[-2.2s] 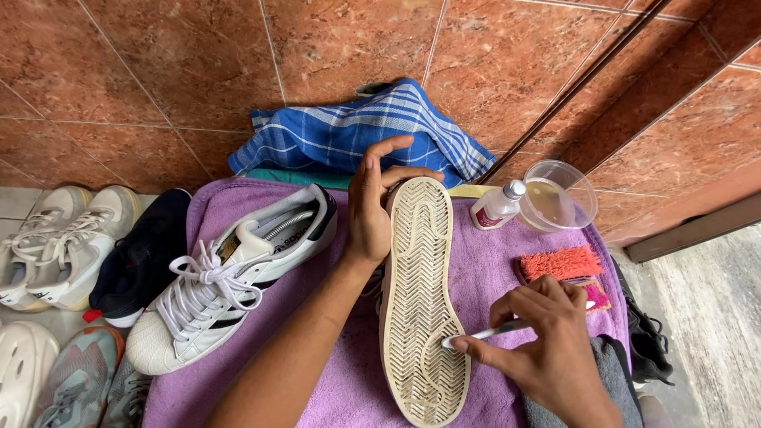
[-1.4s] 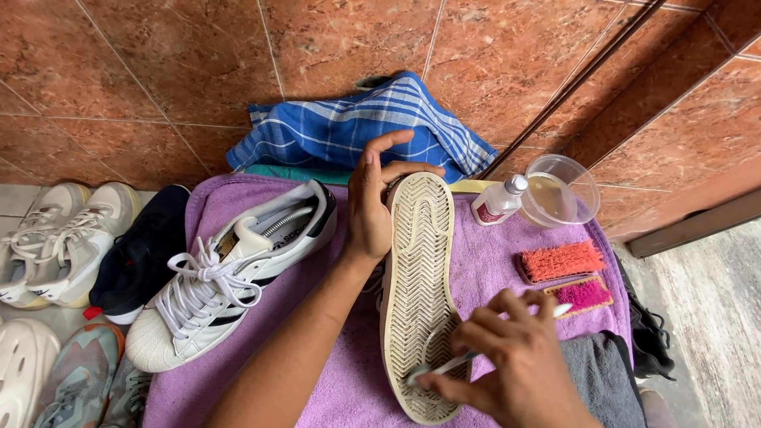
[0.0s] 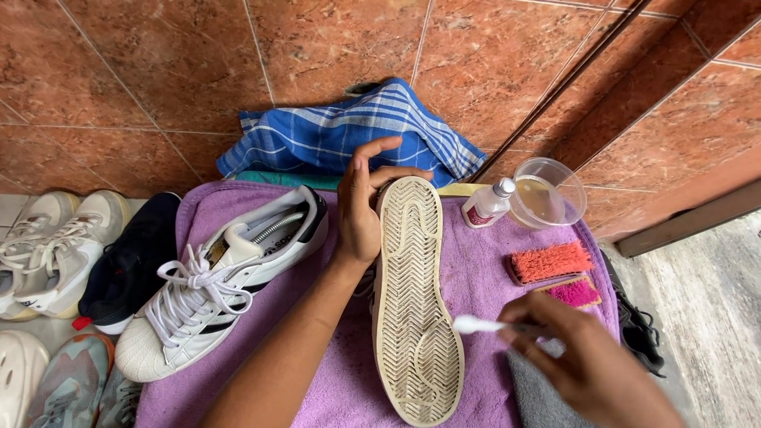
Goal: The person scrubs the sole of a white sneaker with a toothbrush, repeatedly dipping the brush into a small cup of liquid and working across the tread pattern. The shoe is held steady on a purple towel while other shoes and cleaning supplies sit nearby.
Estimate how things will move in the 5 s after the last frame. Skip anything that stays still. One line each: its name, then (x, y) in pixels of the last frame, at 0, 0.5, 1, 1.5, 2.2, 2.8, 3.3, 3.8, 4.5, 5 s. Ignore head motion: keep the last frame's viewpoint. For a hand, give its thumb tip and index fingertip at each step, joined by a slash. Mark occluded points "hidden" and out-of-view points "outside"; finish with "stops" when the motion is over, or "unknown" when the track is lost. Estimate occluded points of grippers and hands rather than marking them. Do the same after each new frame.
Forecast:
white toothbrush: (518, 329) (596, 210) (593, 217) (574, 239) (483, 372) (479, 365) (482, 358) (480, 361) (497, 353) (496, 349)
right hand: (505, 340)/(499, 330) (581, 200)/(561, 209) (589, 220)/(583, 206) (577, 247)/(570, 231) (473, 380)/(455, 356) (423, 386)/(447, 362) (414, 382)/(460, 363) (406, 390)/(453, 366) (425, 375)/(478, 358) (425, 373)/(474, 358)

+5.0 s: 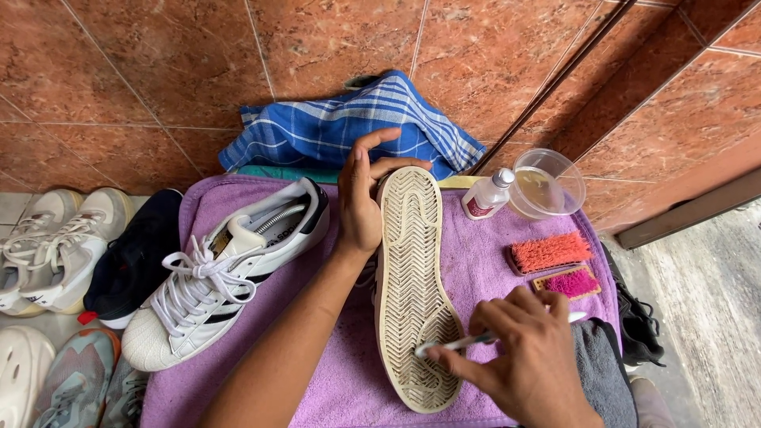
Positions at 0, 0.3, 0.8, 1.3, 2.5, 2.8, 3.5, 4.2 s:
white toothbrush: (497, 335) (492, 341) (479, 351) (479, 340) (508, 349) (508, 352) (484, 365) (494, 361)
right hand: (426, 360)/(475, 345) (421, 371)/(474, 356) (409, 383)/(462, 359) (405, 371)/(456, 343) (436, 375)/(488, 359) (436, 384)/(489, 362) (425, 404)/(475, 353) (434, 395)/(482, 349)

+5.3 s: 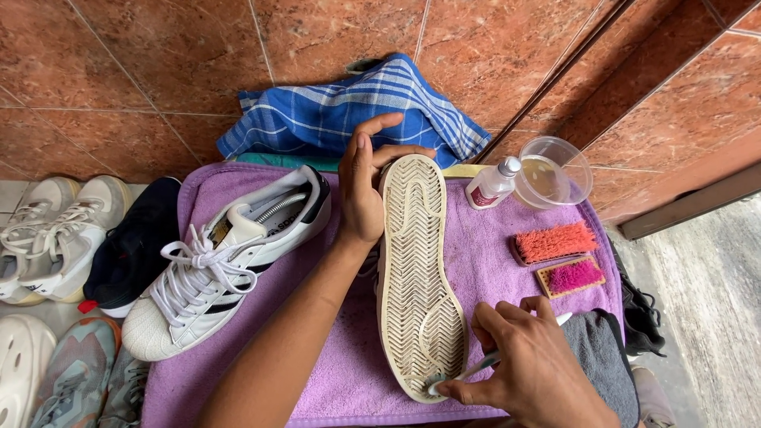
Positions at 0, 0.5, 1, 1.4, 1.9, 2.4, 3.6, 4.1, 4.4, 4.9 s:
white toothbrush: (498, 354) (484, 334) (496, 347) (495, 346) (490, 336) (505, 332) (511, 323) (494, 331) (496, 333) (511, 332)
right hand: (437, 391)/(485, 350) (416, 370)/(470, 330) (432, 382)/(484, 343) (431, 387)/(486, 344) (422, 372)/(481, 340) (448, 360)/(502, 336) (455, 341)/(509, 325) (434, 356)/(488, 334) (439, 357)/(495, 339) (452, 357)/(508, 338)

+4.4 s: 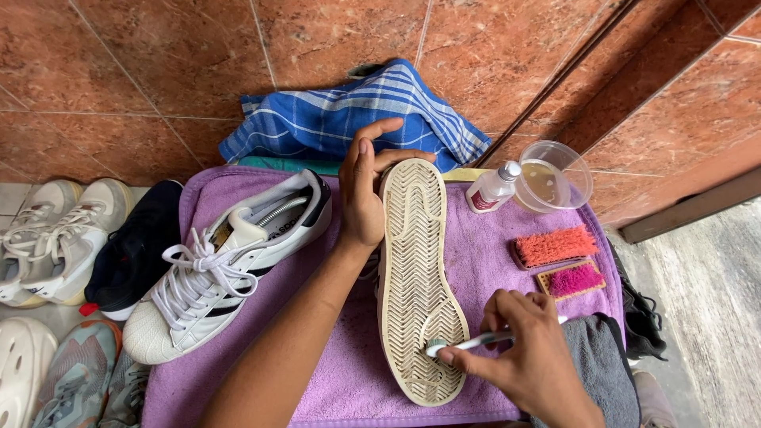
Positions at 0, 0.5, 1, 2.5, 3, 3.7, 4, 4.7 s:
white toothbrush: (496, 336) (510, 336) (518, 335) (508, 335) (517, 341) (507, 333) (491, 273) (466, 234)
right hand: (439, 360)/(495, 343) (452, 361)/(508, 342) (461, 357)/(513, 340) (445, 371)/(501, 341) (453, 381)/(511, 345) (458, 360)/(489, 343) (435, 306)/(466, 285) (404, 274)/(443, 254)

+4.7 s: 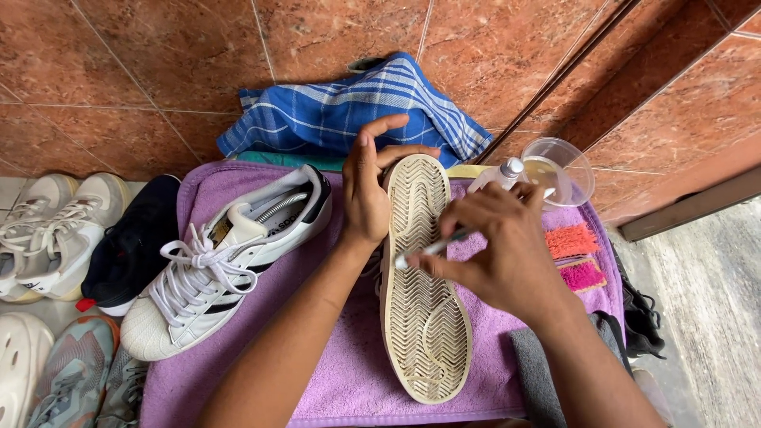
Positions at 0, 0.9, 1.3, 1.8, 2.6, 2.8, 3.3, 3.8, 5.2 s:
white toothbrush: (468, 232) (494, 158) (500, 173) (498, 208) (496, 246) (501, 242) (491, 268) stops
right hand: (405, 272)/(445, 251) (426, 170)/(467, 160) (440, 191)/(474, 184) (445, 244)/(476, 227) (446, 283)/(474, 265) (449, 276)/(481, 256) (436, 311)/(471, 286) (439, 306)/(468, 285) (426, 300)/(477, 276)

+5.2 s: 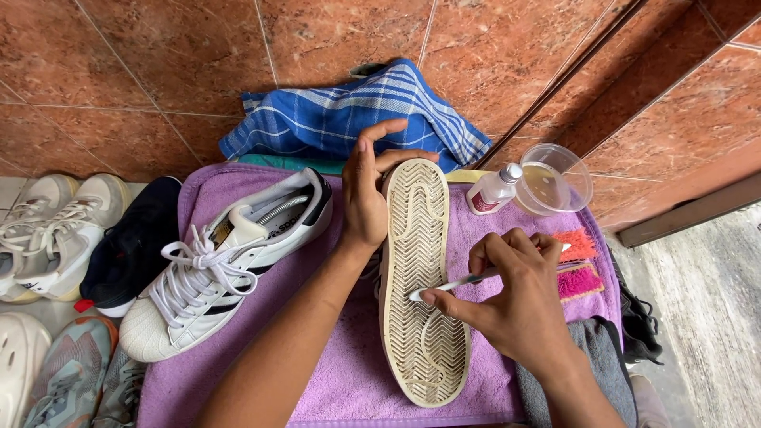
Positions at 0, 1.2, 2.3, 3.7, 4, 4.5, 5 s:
white toothbrush: (487, 275) (494, 274) (494, 297) (502, 327) (506, 340) (504, 334) (517, 348)
right hand: (425, 303)/(476, 280) (433, 303)/(480, 279) (432, 334)/(479, 309) (446, 364)/(488, 341) (451, 376)/(497, 351) (446, 368)/(491, 348) (457, 387)/(503, 360)

